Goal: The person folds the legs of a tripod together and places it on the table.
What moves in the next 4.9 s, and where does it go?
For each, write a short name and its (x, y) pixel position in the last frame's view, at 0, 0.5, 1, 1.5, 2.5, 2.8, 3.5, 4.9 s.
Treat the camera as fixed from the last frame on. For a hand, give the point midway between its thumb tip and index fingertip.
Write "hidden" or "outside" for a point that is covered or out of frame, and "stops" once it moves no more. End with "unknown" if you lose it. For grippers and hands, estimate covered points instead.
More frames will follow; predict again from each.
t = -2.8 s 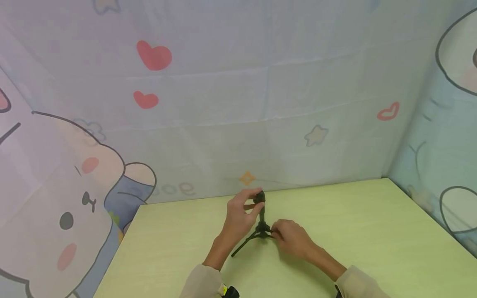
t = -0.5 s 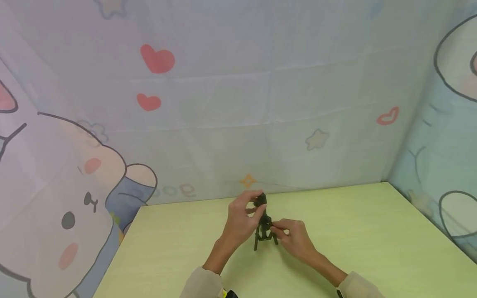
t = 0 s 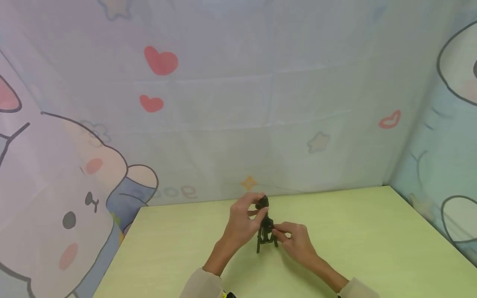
left hand: (264, 200) (261, 199) (257, 218) (255, 235) (257, 237) stops
right hand: (268, 225) (267, 228) (268, 229) (268, 230) (266, 232) (266, 233) (266, 233) (266, 244)

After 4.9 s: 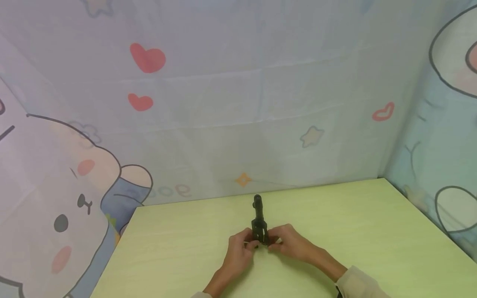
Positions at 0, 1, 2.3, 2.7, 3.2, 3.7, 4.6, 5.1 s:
right hand: (262, 240) (262, 240) (261, 238) (261, 242) (269, 231) (265, 231) (264, 241) (261, 242)

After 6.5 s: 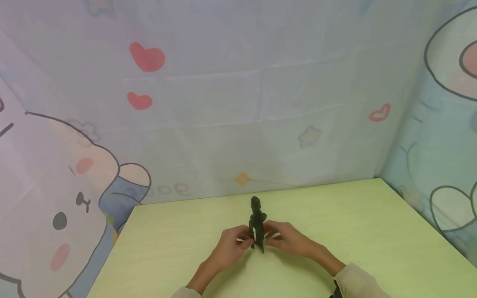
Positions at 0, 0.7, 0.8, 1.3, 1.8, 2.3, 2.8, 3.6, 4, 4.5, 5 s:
small black tripod: (257, 223) (255, 224) (254, 224) (250, 226) (249, 223) (247, 223) (248, 228) (254, 235) stops
left hand: (253, 231) (257, 201) (257, 203) (248, 208) (238, 206) (227, 212) (225, 223) (232, 232) stops
right hand: (257, 230) (253, 235) (253, 237) (249, 240) (259, 233) (263, 225) (268, 222) (272, 226) stops

